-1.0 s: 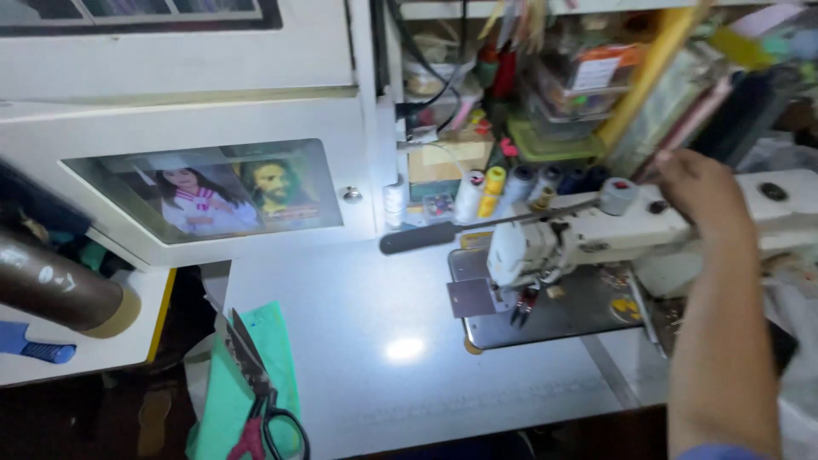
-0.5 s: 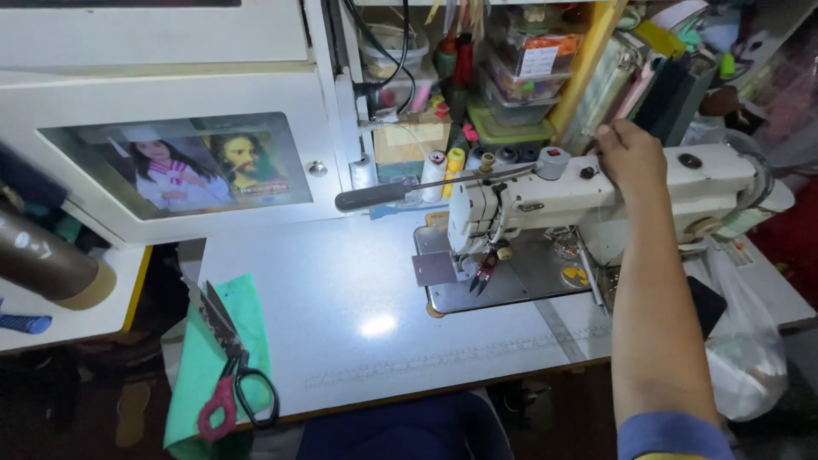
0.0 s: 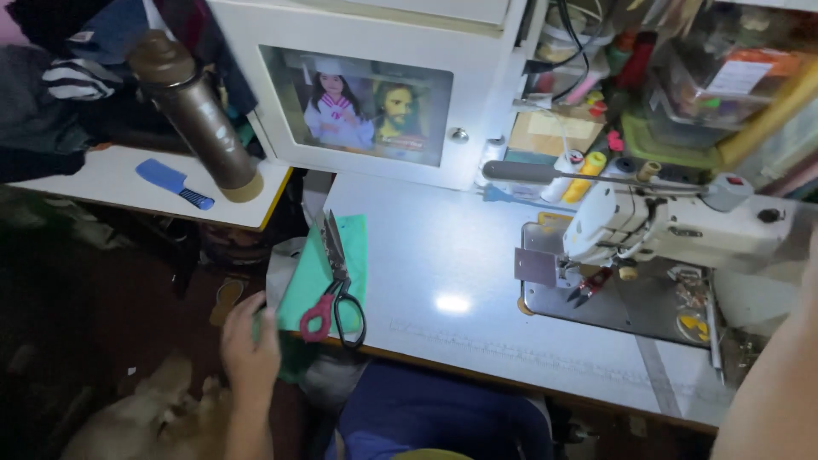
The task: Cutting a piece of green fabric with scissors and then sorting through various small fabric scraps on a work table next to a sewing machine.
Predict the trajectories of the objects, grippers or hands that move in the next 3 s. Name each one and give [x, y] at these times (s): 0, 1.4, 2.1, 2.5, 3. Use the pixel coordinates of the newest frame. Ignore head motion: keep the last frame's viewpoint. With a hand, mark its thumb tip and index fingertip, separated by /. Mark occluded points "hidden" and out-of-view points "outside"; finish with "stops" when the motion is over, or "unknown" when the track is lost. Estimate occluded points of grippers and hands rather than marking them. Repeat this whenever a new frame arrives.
scissors with pink and black handles: [337, 282] [354, 289] [452, 223] [454, 216] [450, 203]
left hand: [267, 314]/[263, 297] [311, 287]/[311, 268] [316, 289]/[314, 271] [319, 287]/[315, 267] [340, 284]/[331, 257]

